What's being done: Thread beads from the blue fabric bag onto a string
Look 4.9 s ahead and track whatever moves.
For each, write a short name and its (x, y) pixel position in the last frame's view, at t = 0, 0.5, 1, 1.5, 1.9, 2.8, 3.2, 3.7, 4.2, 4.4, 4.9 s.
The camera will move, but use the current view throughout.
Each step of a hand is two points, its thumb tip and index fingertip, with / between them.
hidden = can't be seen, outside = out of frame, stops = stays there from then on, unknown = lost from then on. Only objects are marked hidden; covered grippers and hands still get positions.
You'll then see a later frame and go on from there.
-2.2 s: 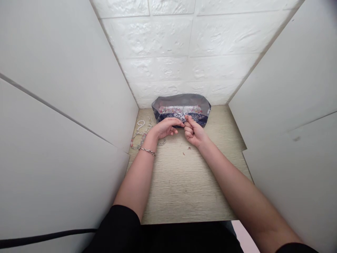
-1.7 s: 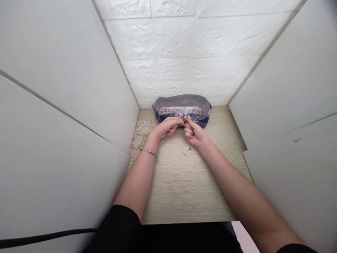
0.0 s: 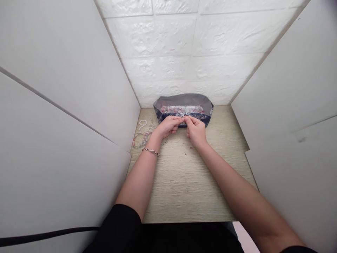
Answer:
right hand: (186, 118)/(183, 118) (187, 118)/(183, 119) (191, 117)/(186, 117) (188, 120)/(184, 118) (187, 120)/(183, 120) (189, 120)/(189, 122) (185, 119)/(185, 120) (186, 120)/(184, 121) (186, 121)/(185, 122) (187, 120)/(186, 122) (186, 120)/(184, 120)

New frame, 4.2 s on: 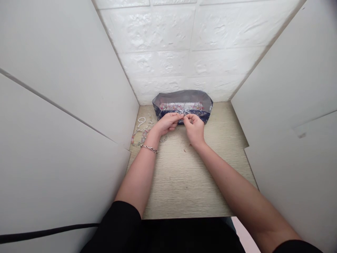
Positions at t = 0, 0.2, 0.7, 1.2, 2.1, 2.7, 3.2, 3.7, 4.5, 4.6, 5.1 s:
left hand: (184, 116)/(180, 119) (184, 116)/(180, 119) (183, 116)/(179, 119) (182, 116)/(184, 119) (182, 116)/(182, 120) (185, 116)/(185, 122) (186, 120)/(185, 124) (185, 115)/(185, 118) (186, 119)/(188, 119) (186, 119)/(188, 119) (185, 119)/(186, 121)

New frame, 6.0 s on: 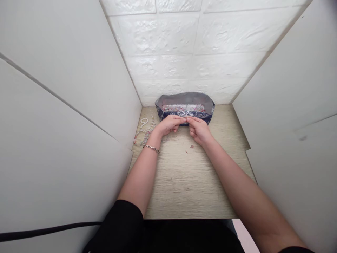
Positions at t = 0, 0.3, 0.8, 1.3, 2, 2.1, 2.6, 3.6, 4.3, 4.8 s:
left hand: (187, 121)/(188, 123) (187, 119)/(187, 124) (186, 119)/(186, 124) (186, 118)/(184, 124) (184, 113)/(184, 121) (184, 113)/(184, 121) (186, 119)/(183, 122) (186, 118)/(183, 122) (186, 119)/(185, 122) (188, 121)/(189, 124)
right hand: (187, 119)/(187, 119) (186, 119)/(186, 118) (186, 119)/(185, 118) (186, 120)/(184, 119) (187, 118)/(184, 119) (186, 118)/(183, 119) (192, 118)/(190, 118) (192, 114)/(189, 119) (197, 113)/(192, 119) (196, 112)/(189, 116)

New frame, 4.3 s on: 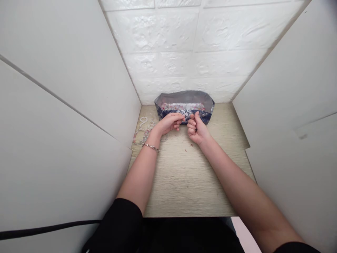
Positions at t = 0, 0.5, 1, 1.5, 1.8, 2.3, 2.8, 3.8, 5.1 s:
right hand: (197, 111)/(191, 117) (195, 110)/(189, 115) (195, 111)/(188, 114) (192, 111)/(185, 114) (190, 112)/(184, 115) (192, 112)/(185, 115) (192, 111)/(184, 114) (188, 113)/(182, 115) (188, 116)/(183, 119)

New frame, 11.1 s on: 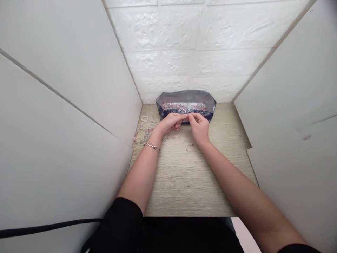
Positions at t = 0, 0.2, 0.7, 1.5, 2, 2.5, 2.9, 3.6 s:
right hand: (189, 115)/(187, 117) (190, 115)/(187, 117) (190, 115)/(188, 116) (196, 126)/(200, 123) (194, 121)/(195, 117) (190, 119)/(191, 114) (191, 116)/(190, 113) (188, 117)/(188, 114)

